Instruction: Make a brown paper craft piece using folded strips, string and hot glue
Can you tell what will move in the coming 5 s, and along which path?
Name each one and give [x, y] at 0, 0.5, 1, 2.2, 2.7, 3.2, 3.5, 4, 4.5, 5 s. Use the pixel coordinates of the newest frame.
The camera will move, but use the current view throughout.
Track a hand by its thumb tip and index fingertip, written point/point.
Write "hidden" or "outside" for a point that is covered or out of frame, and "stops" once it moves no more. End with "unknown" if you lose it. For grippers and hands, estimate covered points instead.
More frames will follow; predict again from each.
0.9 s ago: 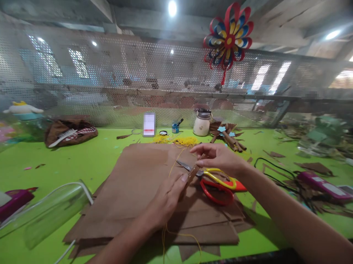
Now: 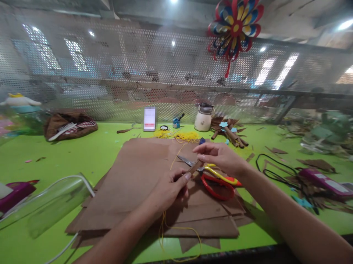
bundle of folded brown paper strips: [189, 174] [189, 173] [188, 170] [187, 174] [190, 168] [191, 166] [191, 168] [191, 177] [197, 197] [192, 196]
yellow string: [164, 224] [164, 224] [164, 223] [165, 230] [167, 229] [168, 228] [168, 230] [168, 232] [170, 236] [170, 239]
left hand: [193, 175]/[193, 181] [190, 175]/[194, 181] [188, 173]/[192, 179] [189, 176]/[194, 172] [187, 174]/[192, 176] [188, 176]/[188, 169] [189, 177]/[190, 169] [198, 183]/[199, 172] [197, 182]/[209, 192] [199, 184]/[204, 189]
right hand: [198, 159]/[194, 155] [198, 157]/[196, 152] [214, 138]/[216, 141] [196, 165]/[191, 150] [216, 138]/[214, 135] [218, 143]/[212, 138] [208, 171]/[197, 146] [205, 168]/[197, 159] [210, 180]/[199, 169] [201, 180]/[190, 166]

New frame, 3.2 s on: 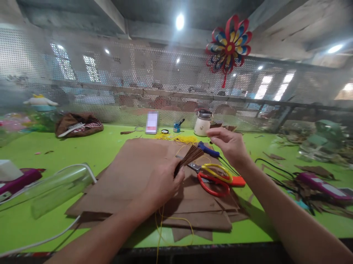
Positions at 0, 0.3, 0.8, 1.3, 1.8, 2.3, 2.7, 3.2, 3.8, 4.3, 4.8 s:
bundle of folded brown paper strips: [186, 160] [186, 160] [186, 169] [190, 185] [185, 185] [168, 165] [165, 157] [166, 158] [170, 158] [176, 154] [173, 170]
yellow string: [162, 216] [161, 217] [161, 219] [162, 220] [162, 222] [171, 214] [171, 209] [170, 210] [175, 219] [183, 207] [188, 214]
left hand: [183, 168]/[184, 163] [184, 169]/[186, 164] [191, 173]/[194, 167] [191, 171]/[201, 182] [192, 174]/[197, 178] [173, 156]/[173, 158] [167, 151]/[169, 153] [166, 150]/[169, 152] [170, 152]/[174, 152] [185, 165]/[183, 171] [179, 159]/[178, 165]
right hand: [211, 138]/[207, 134] [202, 163]/[192, 139] [199, 161]/[192, 153] [202, 170]/[193, 160] [194, 170]/[185, 157] [190, 161]/[200, 171] [179, 176]/[178, 179] [174, 181]/[173, 177] [174, 178]/[173, 168] [187, 163]/[180, 162] [191, 171]/[180, 168]

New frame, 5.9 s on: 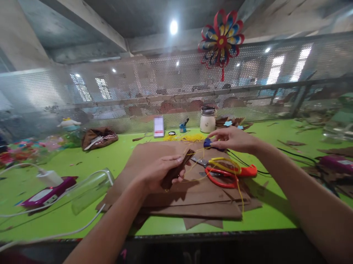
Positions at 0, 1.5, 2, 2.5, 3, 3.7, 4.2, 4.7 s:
bundle of folded brown paper strips: [178, 169] [185, 171] [186, 172] [177, 162] [176, 159] [176, 155] [170, 150] [174, 154]
yellow string: [226, 155] [212, 155] [211, 154] [193, 175] [180, 188] [183, 182] [181, 180] [173, 186]
left hand: [183, 158]/[190, 166] [188, 162]/[199, 170] [190, 164]/[201, 170] [184, 155]/[190, 161] [183, 154]/[186, 156] [181, 154]/[183, 158] [177, 150]/[180, 152] [181, 152]/[184, 154]
right hand: [212, 146]/[207, 139] [204, 141]/[205, 147] [203, 140]/[207, 147] [190, 154]/[190, 161] [185, 177]/[184, 183] [188, 160]/[189, 165] [179, 164]/[180, 167] [179, 181]/[182, 188]

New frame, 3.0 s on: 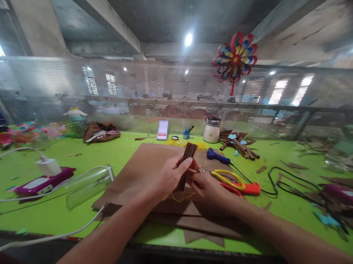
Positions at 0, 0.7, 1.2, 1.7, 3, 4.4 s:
bundle of folded brown paper strips: [185, 164] [183, 161] [178, 154] [182, 160] [185, 163] [186, 167]
yellow string: [185, 196] [188, 189] [186, 187] [177, 193] [192, 189] [191, 192]
blue hot glue gun: [217, 156] [217, 156] [217, 156] [217, 156] [225, 144] [212, 152]
left hand: [193, 161]/[195, 163] [189, 160]/[190, 164] [185, 156]/[187, 158] [190, 159]/[191, 160] [190, 166]/[192, 170] [191, 169]/[193, 171]
right hand: [190, 185]/[188, 191] [196, 167]/[196, 172] [186, 170]/[186, 174] [184, 188]/[185, 196] [224, 151]/[223, 150] [215, 158]/[218, 165]

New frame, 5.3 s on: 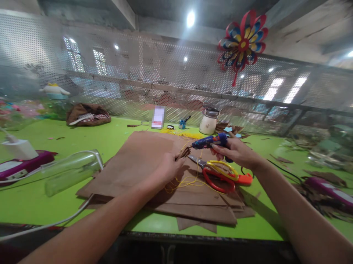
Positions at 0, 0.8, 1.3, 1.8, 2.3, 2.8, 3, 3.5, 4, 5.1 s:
right hand: [214, 148]/[218, 156] [214, 147]/[217, 154] [215, 146]/[217, 152] [215, 146]/[217, 153] [214, 148]/[216, 154] [215, 147]/[218, 153] [215, 146]/[218, 152] [214, 151]/[215, 155] [212, 148]/[215, 154] [210, 153]/[211, 156]

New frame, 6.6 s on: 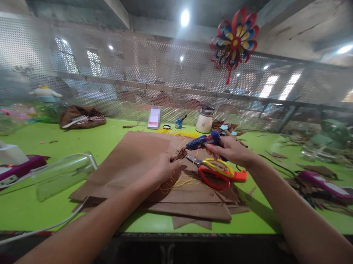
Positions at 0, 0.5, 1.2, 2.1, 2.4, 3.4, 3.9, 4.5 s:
bundle of folded brown paper strips: [179, 155] [178, 156] [178, 156] [178, 156] [178, 156] [171, 155] [170, 153] [174, 150]
blue hot glue gun: [204, 142] [202, 144] [203, 143] [203, 142] [201, 145] [192, 153] [193, 151] [204, 140]
left hand: [185, 161]/[184, 167] [185, 161]/[184, 167] [184, 161]/[183, 167] [185, 161]/[182, 167] [184, 161]/[182, 168] [180, 157]/[179, 163] [178, 154]/[174, 163] [181, 155]/[182, 160]
right hand: [207, 147]/[209, 153] [204, 151]/[206, 155] [205, 149]/[207, 154] [205, 150]/[208, 157] [204, 152]/[207, 158] [193, 162]/[187, 154] [195, 158]/[188, 148] [204, 146]/[201, 142]

